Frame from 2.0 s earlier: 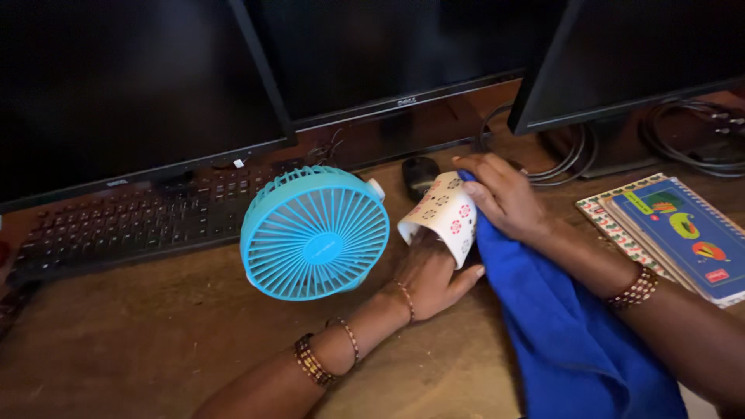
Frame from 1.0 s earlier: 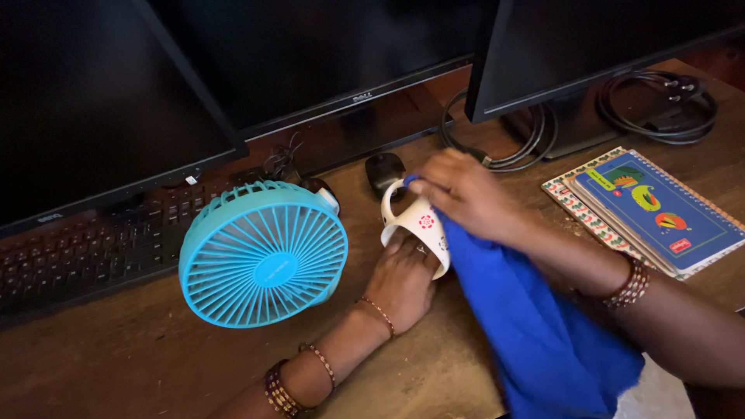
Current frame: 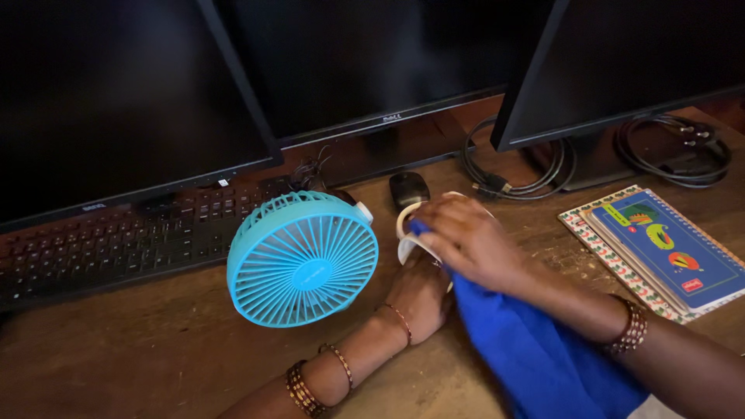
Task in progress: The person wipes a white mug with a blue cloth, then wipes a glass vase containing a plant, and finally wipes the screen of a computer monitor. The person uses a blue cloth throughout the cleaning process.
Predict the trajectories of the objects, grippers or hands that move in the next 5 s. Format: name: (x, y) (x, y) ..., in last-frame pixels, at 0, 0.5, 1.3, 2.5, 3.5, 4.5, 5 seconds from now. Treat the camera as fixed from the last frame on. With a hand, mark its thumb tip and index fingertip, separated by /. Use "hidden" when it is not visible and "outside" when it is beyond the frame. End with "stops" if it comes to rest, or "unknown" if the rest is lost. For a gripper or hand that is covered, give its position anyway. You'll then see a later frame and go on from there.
white floral mug: (421, 234) (435, 235) (447, 251) (492, 234) (517, 239) (505, 234) (497, 232)
blue cloth: (537, 347) (539, 324) (547, 294) (568, 367) (573, 359) (552, 372) (537, 366)
left hand: (450, 297)/(453, 270) (450, 280)/(453, 257) (468, 289)/(457, 272) (490, 308)/(514, 278) (479, 262)/(428, 215) (467, 212)/(489, 208) (470, 210)/(481, 215)
right hand: (426, 240)/(416, 217) (462, 187)/(452, 207) (517, 141)/(533, 133) (512, 306)/(501, 290) (526, 242)/(515, 238) (493, 292)/(484, 254) (487, 296)/(472, 256)

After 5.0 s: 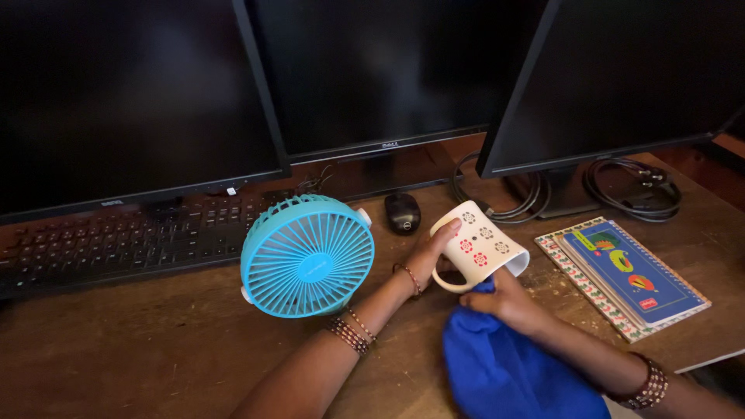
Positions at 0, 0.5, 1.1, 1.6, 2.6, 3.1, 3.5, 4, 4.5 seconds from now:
white floral mug: (480, 246) (482, 239) (482, 237) (468, 236) (460, 231) (451, 224) (450, 221) (453, 222) (461, 229)
blue cloth: (512, 368) (513, 362) (524, 350) (519, 344) (526, 320) (521, 323) (506, 337) (534, 326) (530, 321)
left hand: (455, 224)/(466, 230) (452, 221)/(464, 214) (479, 245)/(467, 213) (446, 212)/(443, 194) (434, 213)/(443, 206) (412, 212)/(424, 207) (407, 210)/(419, 207) (413, 211)/(425, 206) (423, 212)/(435, 211)
right hand: (468, 303)/(456, 266) (471, 290)/(462, 256) (500, 266)/(480, 249) (488, 268)/(475, 238) (494, 186)/(493, 190) (490, 205)/(498, 207) (455, 250)/(461, 225) (504, 240)/(492, 216) (496, 207)/(498, 190)

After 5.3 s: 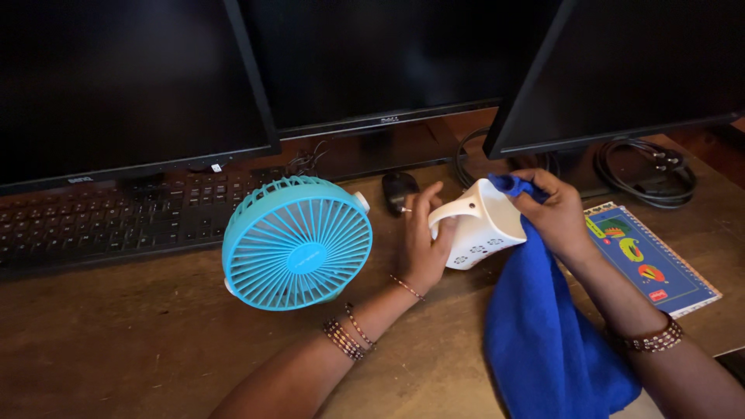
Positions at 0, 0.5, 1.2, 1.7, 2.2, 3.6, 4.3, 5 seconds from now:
white floral mug: (478, 223) (482, 225) (489, 233) (488, 227) (488, 226) (466, 218) (458, 214) (457, 213)
blue cloth: (545, 322) (545, 320) (544, 322) (538, 330) (546, 334) (542, 335) (557, 336) (554, 345)
left hand: (454, 215)/(440, 185) (469, 220)/(457, 195) (478, 229)/(477, 187) (507, 252)/(488, 200) (538, 284)/(516, 246) (486, 245)/(484, 244) (475, 238)/(473, 235) (471, 239)/(471, 236)
right hand: (512, 195)/(508, 180) (510, 189)/(504, 184) (513, 187)/(505, 186) (522, 199)/(519, 181) (518, 195)/(515, 188) (531, 236)/(524, 234) (530, 212)/(519, 202) (517, 244)/(505, 235)

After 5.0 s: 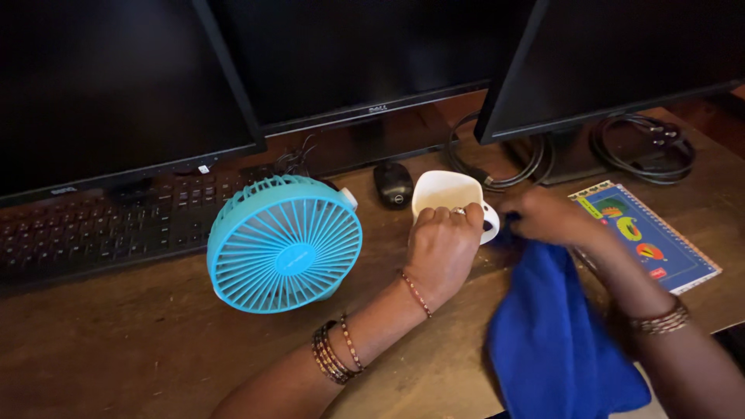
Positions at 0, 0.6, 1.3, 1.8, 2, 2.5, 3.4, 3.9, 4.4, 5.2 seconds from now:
blue cloth: (555, 328) (542, 314) (546, 326) (544, 319) stops
right hand: (514, 228)/(501, 221) (494, 219)/(489, 201) (492, 248)/(477, 215) (489, 217)/(480, 199) (490, 237)/(481, 216) (485, 242)/(478, 217) (487, 244)/(477, 224) (494, 242)/(481, 221) (493, 238)/(481, 218) (493, 233)/(481, 216)

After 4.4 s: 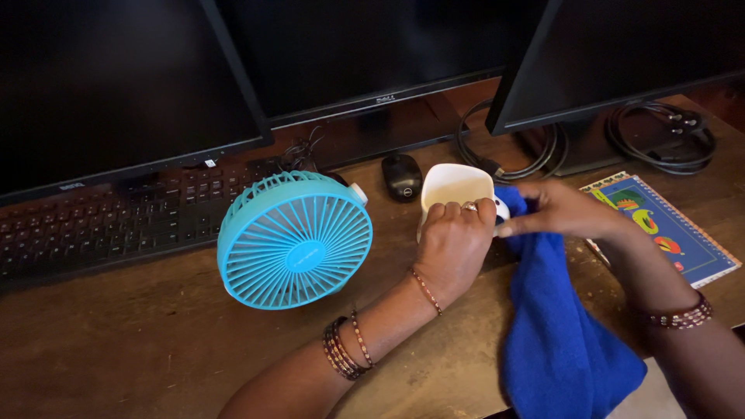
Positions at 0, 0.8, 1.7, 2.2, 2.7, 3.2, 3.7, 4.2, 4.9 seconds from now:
right hand: (504, 235)/(491, 214) (504, 230)/(492, 212) (501, 252)/(496, 236) (500, 242)/(494, 223) (509, 234)/(496, 208) (492, 251)/(494, 229) (494, 240)/(485, 206) (495, 253)/(496, 232) (498, 248)/(490, 230)

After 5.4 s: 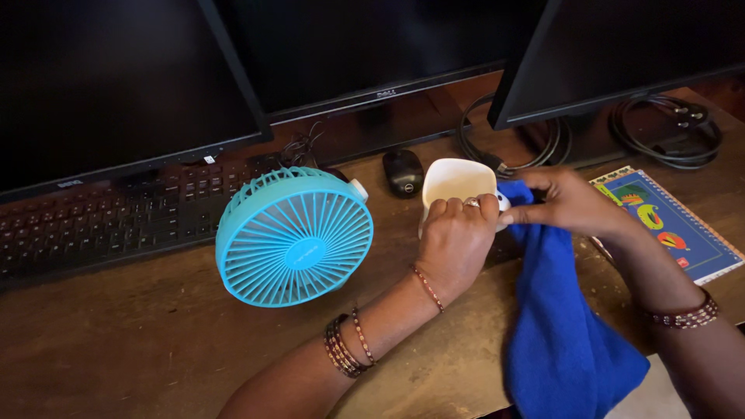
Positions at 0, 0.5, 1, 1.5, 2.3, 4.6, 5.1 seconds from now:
white floral mug: (460, 191) (458, 191) (461, 190) (458, 191) (493, 343) (208, 264) (208, 264)
blue cloth: (562, 315) (562, 319) (563, 317) (561, 325) (557, 286) hidden hidden
left hand: (487, 216)/(479, 210) (481, 220)/(478, 210) (482, 216)/(480, 206) (482, 217)/(479, 209) outside/(497, 392) outside (14, 349)/outside
right hand: (503, 224)/(497, 202) (499, 246)/(493, 231) (509, 235)/(493, 211) (509, 235)/(502, 225) (497, 227)/(486, 215) unknown

